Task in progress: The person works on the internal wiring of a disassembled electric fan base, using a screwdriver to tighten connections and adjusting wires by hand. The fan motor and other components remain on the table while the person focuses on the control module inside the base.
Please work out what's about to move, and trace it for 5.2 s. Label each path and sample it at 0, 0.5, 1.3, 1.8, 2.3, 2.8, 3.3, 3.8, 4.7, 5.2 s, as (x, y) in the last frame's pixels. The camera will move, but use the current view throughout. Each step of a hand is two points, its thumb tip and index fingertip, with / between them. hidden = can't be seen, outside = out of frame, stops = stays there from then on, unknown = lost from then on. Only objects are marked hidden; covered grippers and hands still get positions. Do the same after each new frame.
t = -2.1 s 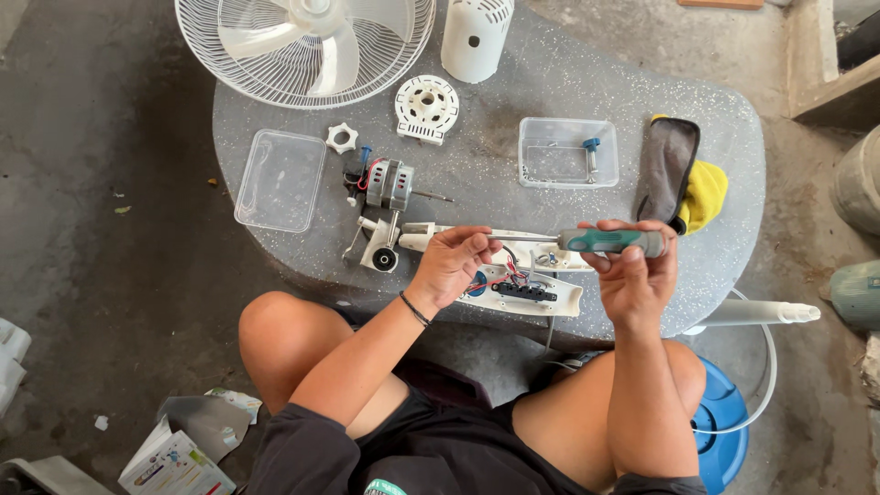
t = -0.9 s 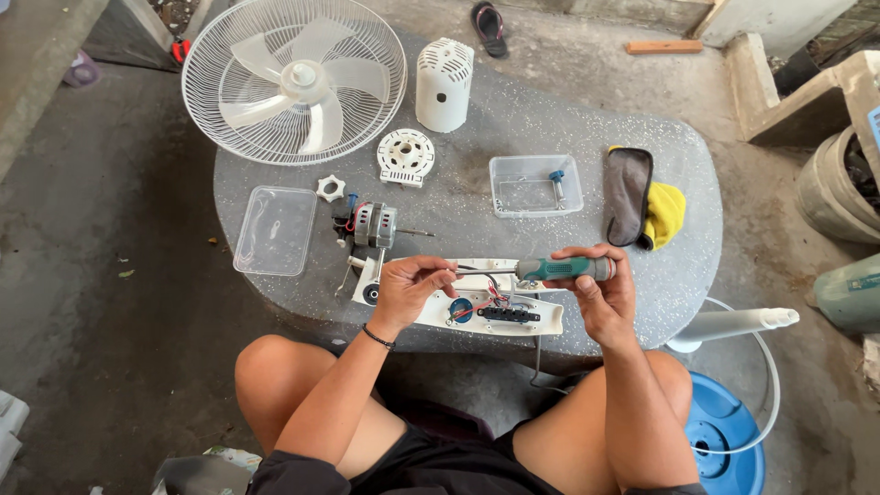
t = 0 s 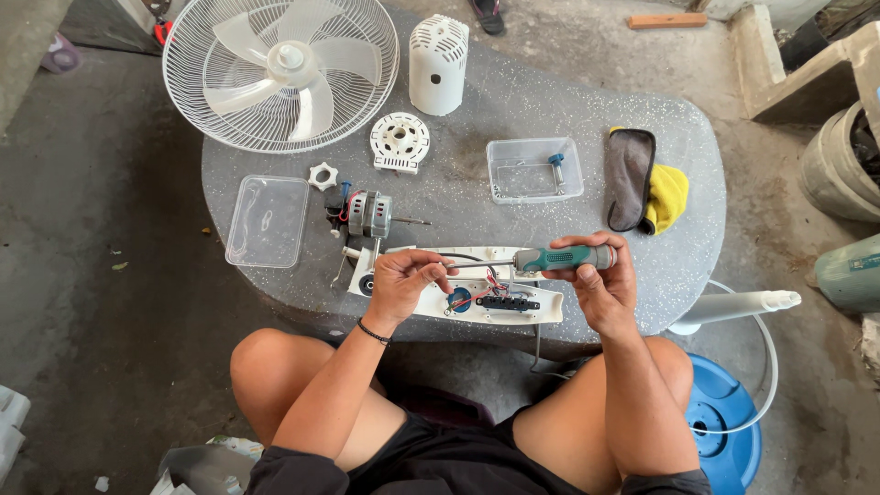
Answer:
teal and gray screwdriver: (532, 260) (529, 258) (527, 265) (529, 264) (525, 263) (614, 286) (608, 319) (597, 311) (566, 296) (558, 290)
left hand: (440, 269)/(445, 263) (440, 269)/(441, 257) (437, 273)/(446, 268) (442, 273)/(442, 261) (441, 268)/(442, 258) (491, 322)/(480, 271) (524, 338)/(532, 310) stops
right hand: (586, 267)/(589, 240) (580, 268)/(588, 241) (577, 274)/(586, 250) (578, 272)/(587, 247) (572, 269)/(578, 246) (677, 293)/(683, 277) (637, 324)/(661, 306) (617, 314)/(642, 294) (566, 302)/(572, 273) (569, 294)/(561, 272)

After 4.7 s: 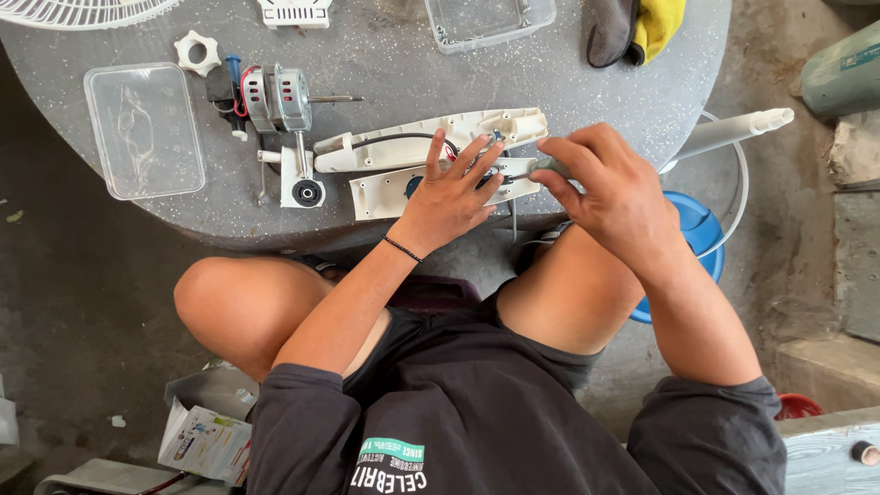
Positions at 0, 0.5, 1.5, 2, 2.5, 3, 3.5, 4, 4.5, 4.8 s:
right hand: (542, 175)/(550, 138) (546, 167)/(536, 140) (527, 164)/(559, 137) (529, 163)/(555, 135) (534, 179)/(530, 153) (541, 177)/(546, 138) (530, 162)/(554, 139) (523, 163)/(562, 134) (532, 164)/(551, 140) (552, 175)/(537, 148)

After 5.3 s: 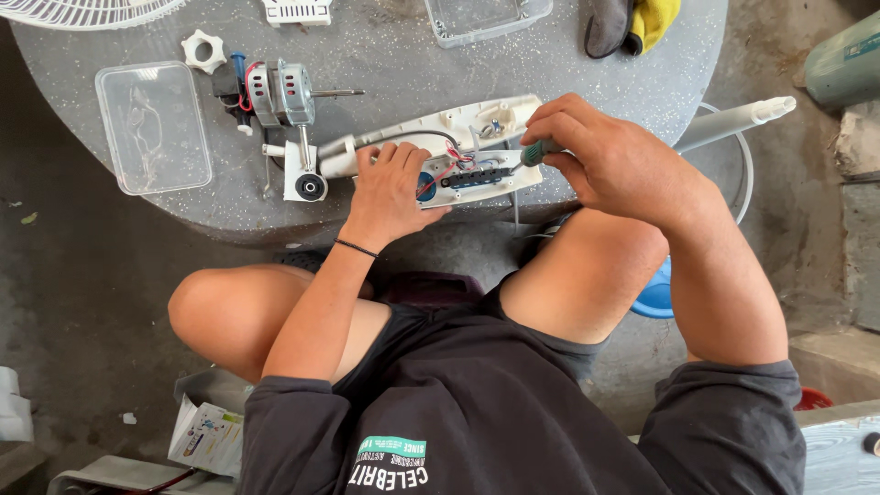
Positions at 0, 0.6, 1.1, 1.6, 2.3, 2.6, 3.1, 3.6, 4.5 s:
left hand: (447, 212)/(428, 156) (443, 203)/(425, 168) (444, 207)/(430, 174) (430, 224)/(398, 160) (431, 212)/(402, 161) (422, 210)/(388, 149) (425, 218)/(395, 161) (433, 212)/(414, 170) (427, 202)/(411, 167)
right hand: (548, 165)/(532, 137) (541, 158)/(522, 135) (547, 159)/(527, 133) (545, 157)/(528, 133) (546, 154)/(527, 128) (546, 154)/(527, 128) (547, 157)/(527, 132) (547, 153)/(528, 127) (546, 157)/(551, 122)

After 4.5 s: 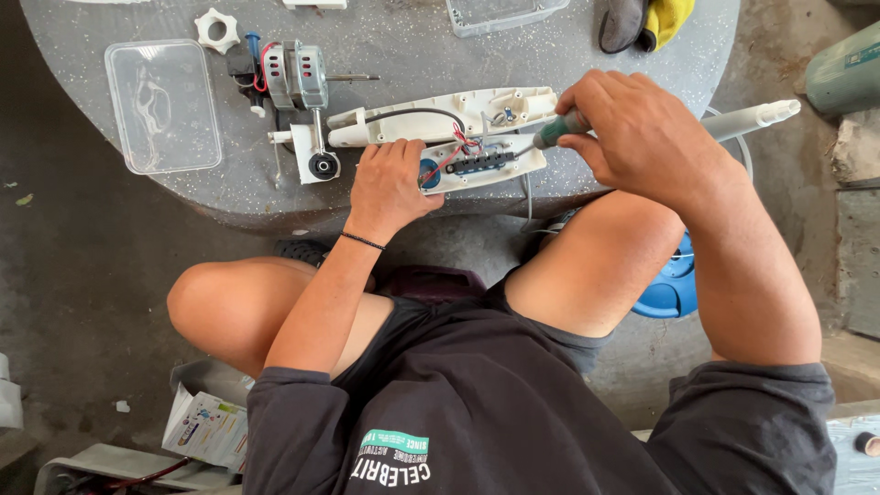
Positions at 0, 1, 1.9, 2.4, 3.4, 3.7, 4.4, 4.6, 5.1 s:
teal and gray screwdriver: (549, 135) (537, 135) (562, 118) (607, 115) (596, 86) stops
left hand: (433, 190)/(419, 154) (431, 195)/(417, 156) (433, 196)/(420, 152) (432, 174)/(426, 213) (434, 178)/(417, 215) (446, 176)/(410, 155) (462, 180)/(421, 164) (463, 178)/(425, 158) (433, 203)/(433, 144)
right hand: (558, 143)/(566, 108) (558, 140)/(558, 118) (605, 121)/(607, 98) (640, 87)/(650, 81) (532, 143)/(525, 128) (535, 133)/(529, 125) (533, 137)/(529, 130) (536, 136)/(531, 128) (519, 160)/(535, 126)

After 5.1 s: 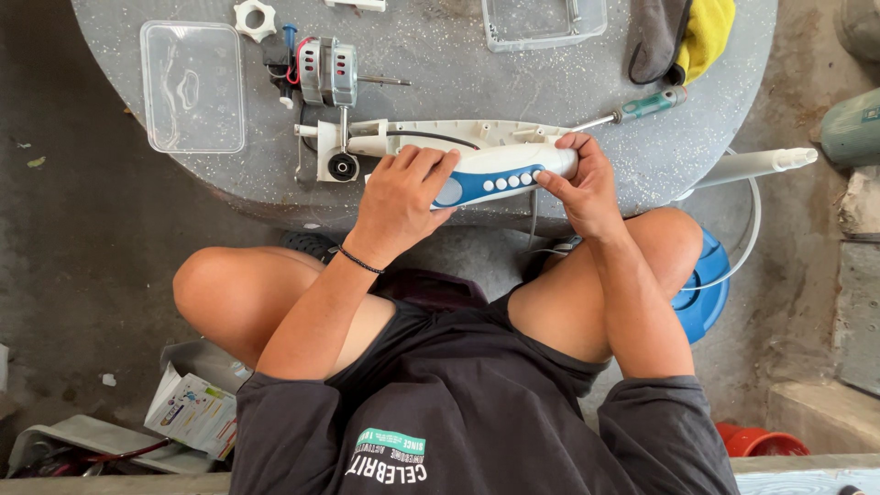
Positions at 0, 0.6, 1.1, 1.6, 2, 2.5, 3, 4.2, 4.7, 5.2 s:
teal and gray screwdriver: (626, 111) (626, 111) (626, 111) (626, 111) (626, 111) (626, 111) (626, 111) (612, 176) (507, 177) (491, 170)
left hand: (448, 210)/(457, 153) (456, 193)/(507, 180) (466, 193)/(498, 176) (466, 192)/(507, 176) (466, 195)/(500, 167) (462, 194)/(494, 162) (452, 199)/(462, 185) (456, 221)/(454, 188) (466, 216)/(458, 192) (462, 214)/(460, 192)
right hand: (539, 176)/(559, 144) (560, 176)/(566, 144) (544, 178)/(567, 148) (535, 183)/(567, 152) (538, 182)/(567, 154) (558, 180)/(575, 148) (546, 209)/(562, 201) (636, 193)/(642, 168) (517, 188)/(543, 149) (488, 181)/(515, 140)

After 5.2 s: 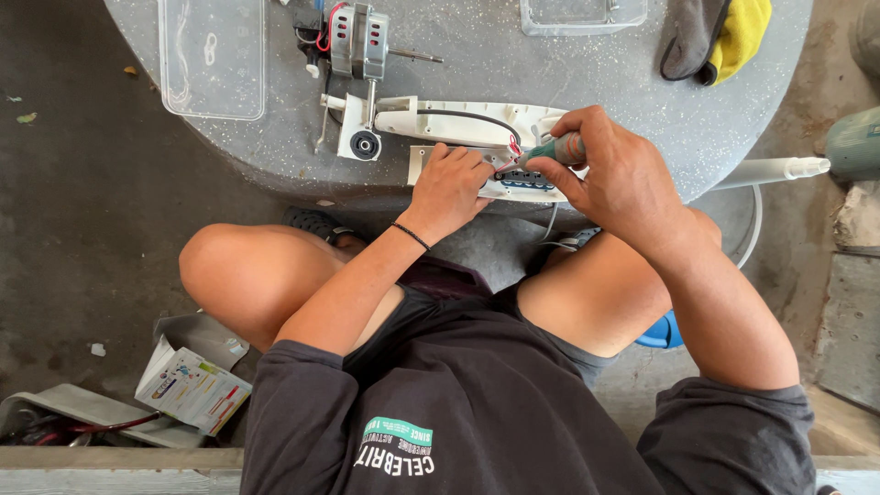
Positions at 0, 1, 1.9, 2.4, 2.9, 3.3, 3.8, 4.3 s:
teal and gray screwdriver: (542, 155) (626, 168) (624, 176) (622, 175) (618, 167) (621, 167) (622, 176) (617, 175)
left hand: (486, 200)/(486, 178) (513, 209)/(517, 152) stops
right hand: (533, 167)/(566, 127) (624, 166)/(671, 145) (619, 175)/(666, 154) (616, 184)/(653, 149) (612, 155)/(673, 156) (616, 148)/(671, 161) (627, 156)/(665, 169) (618, 151)/(659, 162)

